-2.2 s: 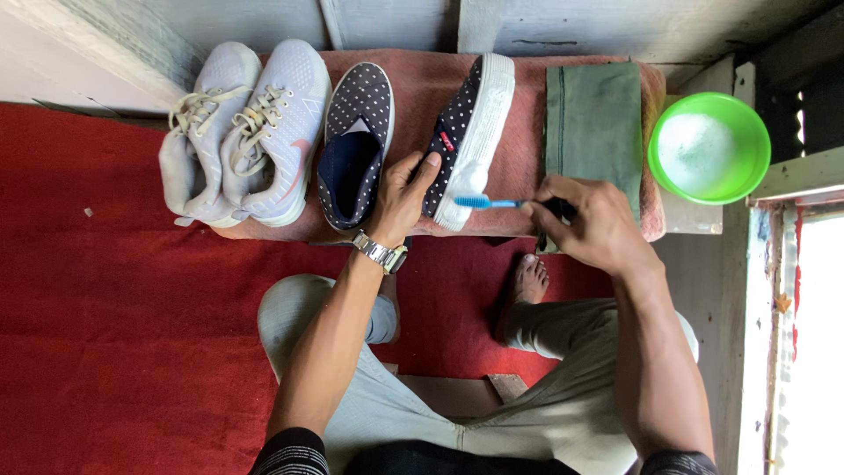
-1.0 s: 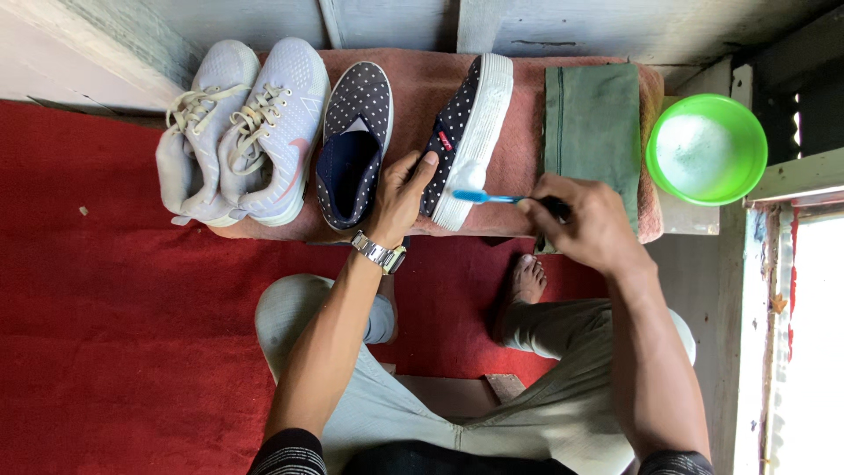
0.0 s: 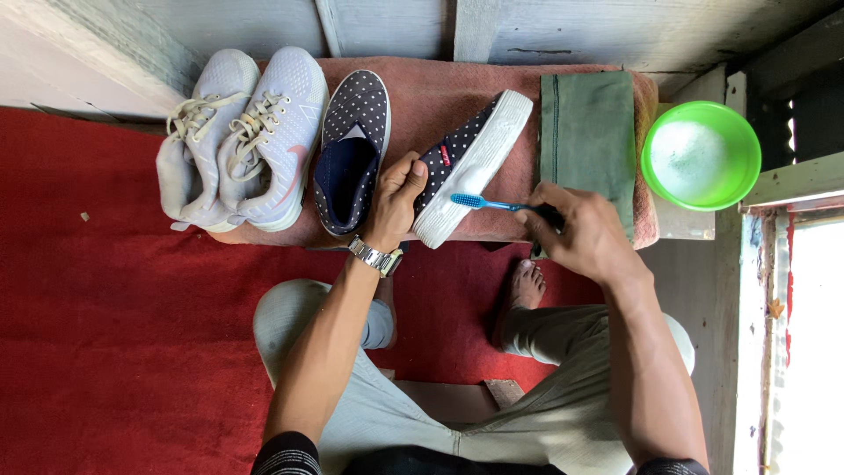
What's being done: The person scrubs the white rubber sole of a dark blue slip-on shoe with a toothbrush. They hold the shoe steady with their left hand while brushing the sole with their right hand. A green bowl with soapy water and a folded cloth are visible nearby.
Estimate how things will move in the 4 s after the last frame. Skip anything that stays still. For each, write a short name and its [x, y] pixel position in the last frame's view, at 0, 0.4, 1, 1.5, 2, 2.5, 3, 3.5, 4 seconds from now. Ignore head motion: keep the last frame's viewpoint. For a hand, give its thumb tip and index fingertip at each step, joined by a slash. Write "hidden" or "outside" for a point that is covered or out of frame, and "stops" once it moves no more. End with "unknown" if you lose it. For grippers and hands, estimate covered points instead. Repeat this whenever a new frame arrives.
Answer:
blue toothbrush: [508, 206] [508, 203] [517, 194] [533, 171] [530, 183] [547, 163] [563, 148] [554, 160] [560, 145]
right hand: [525, 218]/[533, 209] [530, 211]/[533, 209] [534, 209]/[539, 204] [549, 187]/[554, 184] [549, 196]/[552, 194] [562, 182]/[568, 179] [575, 166]/[584, 167] [563, 169]/[568, 170] [573, 161]/[579, 165]

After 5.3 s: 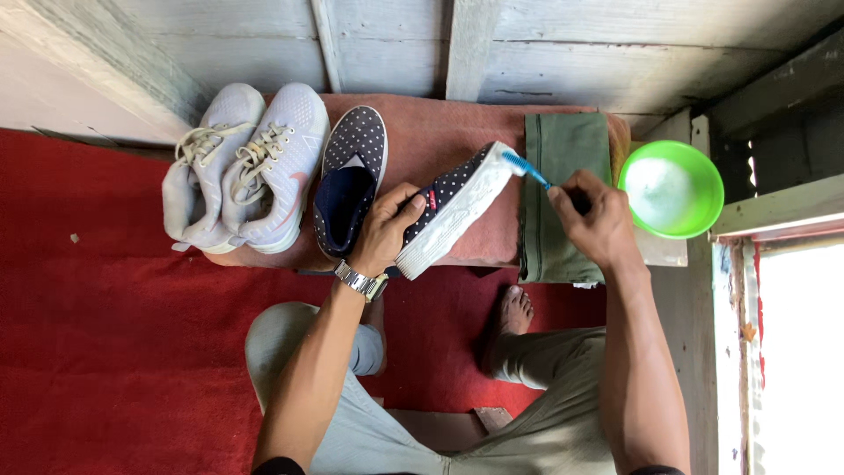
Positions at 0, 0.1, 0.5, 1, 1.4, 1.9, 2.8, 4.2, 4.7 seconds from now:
blue toothbrush: [543, 181] [544, 181] [529, 185] [549, 155] [532, 163] [534, 170] [528, 169] stops
right hand: [554, 196]/[560, 200] [552, 195]/[557, 198] [544, 200]/[546, 202] [559, 171]/[566, 177] [545, 175]/[550, 178] [544, 177]/[550, 178] [540, 182]/[544, 183] [530, 187]/[539, 185] [538, 183]/[547, 183]

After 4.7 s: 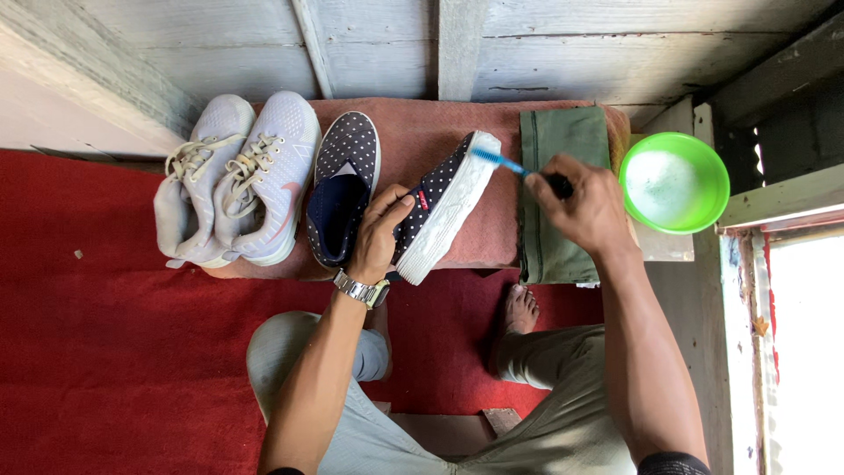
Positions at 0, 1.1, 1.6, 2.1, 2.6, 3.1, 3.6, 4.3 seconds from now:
right hand: [534, 183]/[544, 183] [531, 191]/[540, 186] [528, 192]/[536, 190] [534, 182]/[545, 181] [534, 183]/[544, 183] [527, 200]/[535, 192] stops

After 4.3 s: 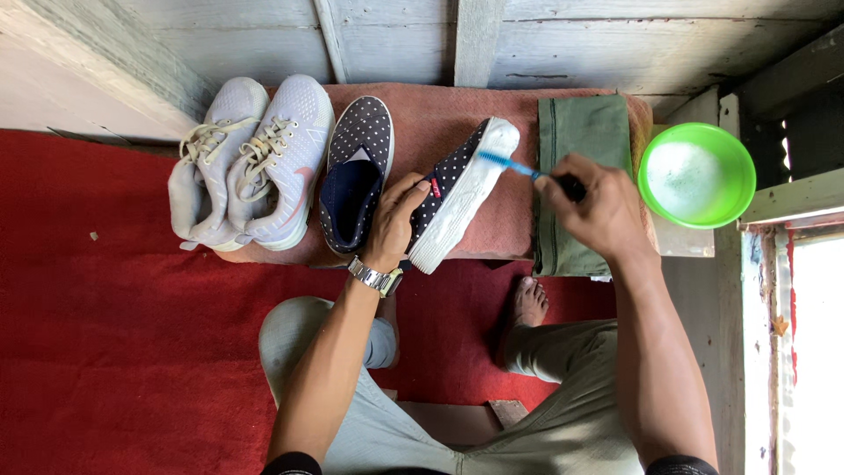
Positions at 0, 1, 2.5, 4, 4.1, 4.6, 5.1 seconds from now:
blue toothbrush: [530, 173] [534, 170] [523, 188] [516, 194] [527, 176] [518, 197] [527, 186]
right hand: [545, 190]/[553, 185] [547, 184]/[553, 184] [536, 196]/[541, 198] [535, 206]/[538, 201] [542, 195]/[550, 187] [533, 203]/[539, 207] [543, 197]/[546, 196]

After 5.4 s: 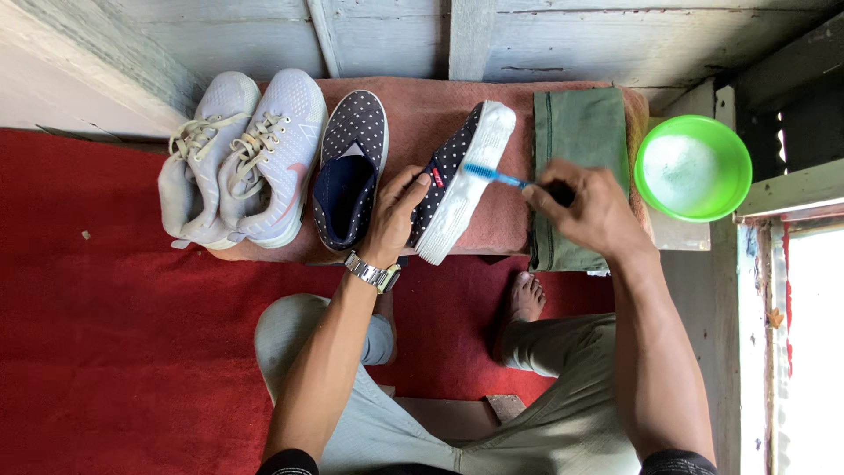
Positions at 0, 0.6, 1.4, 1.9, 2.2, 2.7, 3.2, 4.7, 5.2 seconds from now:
dark blue polka-dot slip-on shoe: [459, 179] [461, 180] [462, 180] [459, 181] [464, 173] [466, 171] [455, 163] [461, 165] [460, 168]
blue toothbrush: [518, 183] [519, 188] [517, 194] [507, 204] [527, 186] [510, 203] [513, 194] [512, 196] [507, 212]
right hand: [532, 191]/[538, 200] [530, 195]/[536, 202] [532, 202]/[538, 206] [521, 213]/[527, 216] [539, 197]/[549, 198] [527, 215]/[534, 210] [528, 205]/[532, 197] [527, 207]/[534, 205] [521, 213]/[527, 221]

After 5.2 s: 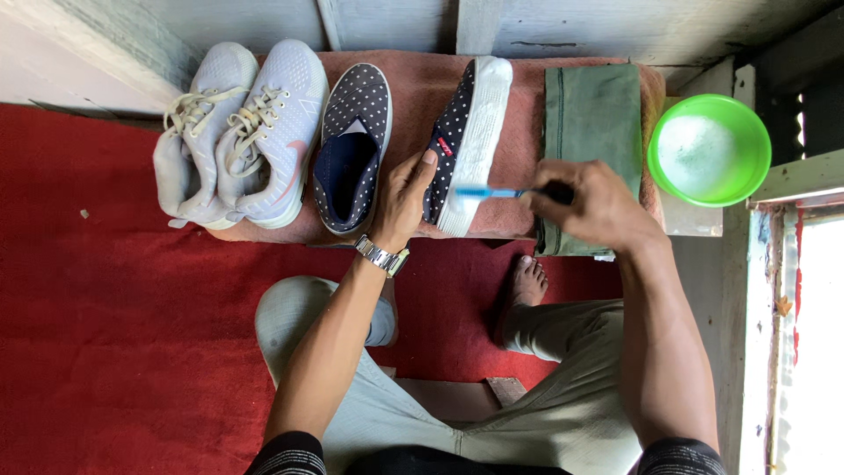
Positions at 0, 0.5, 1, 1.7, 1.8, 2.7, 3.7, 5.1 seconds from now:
blue toothbrush: [514, 193] [515, 198] [517, 193] [517, 192] [522, 184] [522, 194] [525, 197] [499, 220]
left hand: [434, 150]/[449, 169] [432, 156]/[444, 165] [429, 152]/[444, 160] [436, 149]/[450, 153] [435, 148]/[451, 157] [434, 150]/[452, 158] [434, 151]/[450, 164] [435, 152]/[450, 149]
right hand: [529, 193]/[535, 202] [531, 200]/[533, 208] [532, 197]/[536, 200] [531, 193]/[534, 200] [539, 193]/[542, 195] [540, 206]/[544, 203] [543, 205]/[551, 205] [521, 230]/[513, 216]

